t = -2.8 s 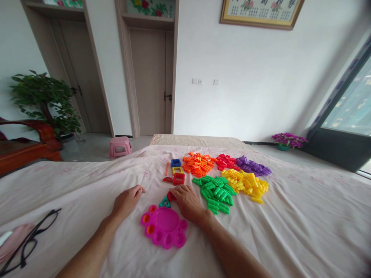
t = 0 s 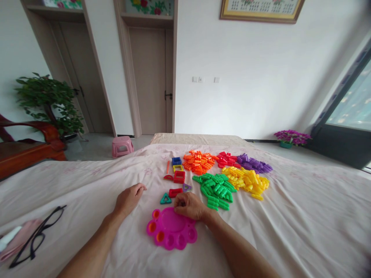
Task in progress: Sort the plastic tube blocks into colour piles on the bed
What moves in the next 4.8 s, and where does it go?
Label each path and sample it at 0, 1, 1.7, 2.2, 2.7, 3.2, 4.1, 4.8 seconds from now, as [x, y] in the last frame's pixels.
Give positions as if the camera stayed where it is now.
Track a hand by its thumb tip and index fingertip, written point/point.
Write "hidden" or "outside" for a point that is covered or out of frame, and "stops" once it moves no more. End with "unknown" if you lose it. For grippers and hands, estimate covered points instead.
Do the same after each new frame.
teal triangle tile: [166, 199] [166, 199] [143, 191] [138, 193] [138, 193] hidden hidden hidden
red rectangular tiles: [176, 192] [176, 192] [176, 192] [168, 196] [160, 195] [148, 196] [128, 196] [128, 196]
purple triangle tile: [187, 188] [185, 187] [187, 188] [177, 193] [168, 191] [140, 186] stops
left hand: [142, 188]/[145, 190] [167, 203]/[169, 193] [141, 192]/[144, 186] [171, 203]/[172, 188] [163, 196]/[167, 191] [153, 192]/[155, 181] [156, 188]/[162, 184] [160, 180]/[161, 180]
right hand: [177, 211]/[175, 210] [181, 188]/[183, 198] [189, 192]/[186, 180] [178, 200]/[173, 186] [183, 195]/[176, 186] [185, 194]/[178, 185] [189, 193]/[183, 183] [191, 189]/[184, 183]

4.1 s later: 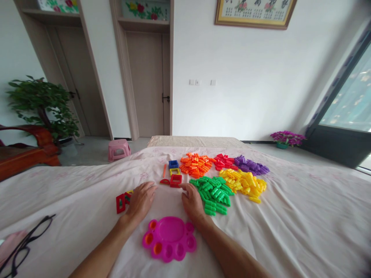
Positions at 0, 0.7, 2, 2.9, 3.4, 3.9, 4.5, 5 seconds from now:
red curved tile: [165, 182] [158, 183] hidden [146, 186] [146, 186] [146, 186] [146, 186] hidden
stack of red square tiles: [176, 181] [176, 181] [160, 183] [138, 183] stops
yellow square tile: [175, 171] [175, 171] [175, 171] [175, 171] [175, 171] [174, 172] [154, 183] [149, 182]
stack of blue square tiles: [173, 164] [173, 164] [173, 164] [173, 164] [173, 164] [173, 164] [154, 174] [148, 174]
left hand: [152, 192]/[158, 188] [156, 184]/[157, 184] [162, 187]/[158, 182] [135, 177]/[130, 172] [119, 182]/[123, 183] stops
right hand: [185, 197]/[179, 186] [187, 193]/[181, 187] [188, 191]/[182, 186] [187, 192]/[182, 187] [183, 197]/[176, 187] [176, 175]/[172, 175] [155, 188]/[154, 188] [154, 187]/[147, 186]

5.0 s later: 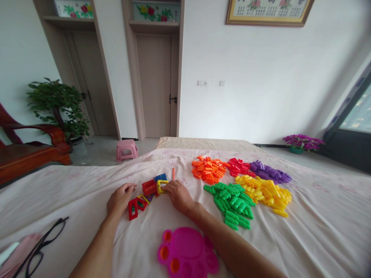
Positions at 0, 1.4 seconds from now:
pink paint palette: [188, 249] [186, 257]
yellow square tile: [162, 187] [157, 193]
right hand: [168, 193]/[161, 192] [191, 240]/[187, 232]

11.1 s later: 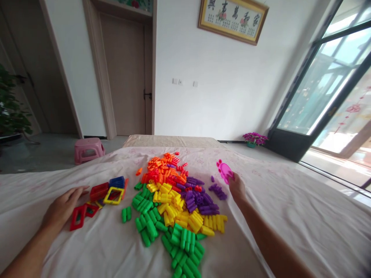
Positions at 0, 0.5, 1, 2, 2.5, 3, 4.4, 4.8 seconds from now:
pink paint palette: [225, 171] [207, 179] [215, 184] [237, 199] [187, 198] hidden [193, 160] [163, 170]
red rectangular tiles: [81, 215] [94, 217] [109, 220] [85, 237] [85, 237] hidden hidden hidden
yellow square tile: [114, 196] [122, 192] [131, 188] hidden hidden hidden hidden hidden
stack of blue square tiles: [117, 183] [124, 181] [131, 179] hidden hidden hidden hidden hidden
pile of green tube blocks: [161, 231] [161, 231] [149, 244] [124, 246] [114, 245] [103, 254] [61, 253] [58, 248]
pile of yellow tube blocks: [177, 210] [177, 210] [150, 215] [139, 221] [130, 220] [93, 216] [79, 211] [79, 210]
pile of orange tube blocks: [161, 168] [161, 168] [157, 168] [157, 168] [157, 168] [157, 168] [157, 168] [152, 167]
pile of red tube blocks: [175, 178] [175, 178] [153, 176] [105, 190] [105, 190] [98, 188] [98, 184] [98, 184]
pile of purple tube blocks: [198, 197] [197, 196] [188, 198] [156, 207] [152, 201] [140, 194] [115, 212] [110, 202]
right hand: [225, 173]/[224, 171] [209, 184]/[208, 181] unknown

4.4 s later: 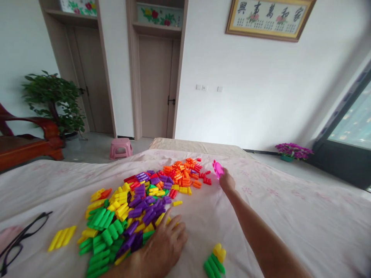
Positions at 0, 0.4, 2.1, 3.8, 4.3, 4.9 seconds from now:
pink paint palette: [218, 169] [187, 176] [178, 172] [174, 161] [205, 182] [187, 196]
pile of green tube blocks: [104, 236] [104, 231] [105, 235] [106, 244] [106, 244] [108, 239]
pile of yellow tube blocks: [119, 202] [120, 201] [120, 206] [117, 203] [117, 203] [110, 203]
pile of orange tube blocks: [181, 172] [177, 172] [169, 185] [171, 191] [171, 191] [171, 196]
pile of purple tube blocks: [146, 210] [143, 200] [141, 212] [140, 218] [140, 218] [147, 216]
left hand: [185, 248]/[187, 238] [165, 224]/[165, 226] [118, 186]/[123, 181] [105, 178]/[106, 180] outside/[223, 250] [145, 201]/[149, 195]
right hand: [220, 175]/[221, 169] [194, 181]/[190, 176] [187, 178]/[182, 174] [181, 167]/[179, 164] [211, 187]/[211, 178] [182, 196]/[181, 187]

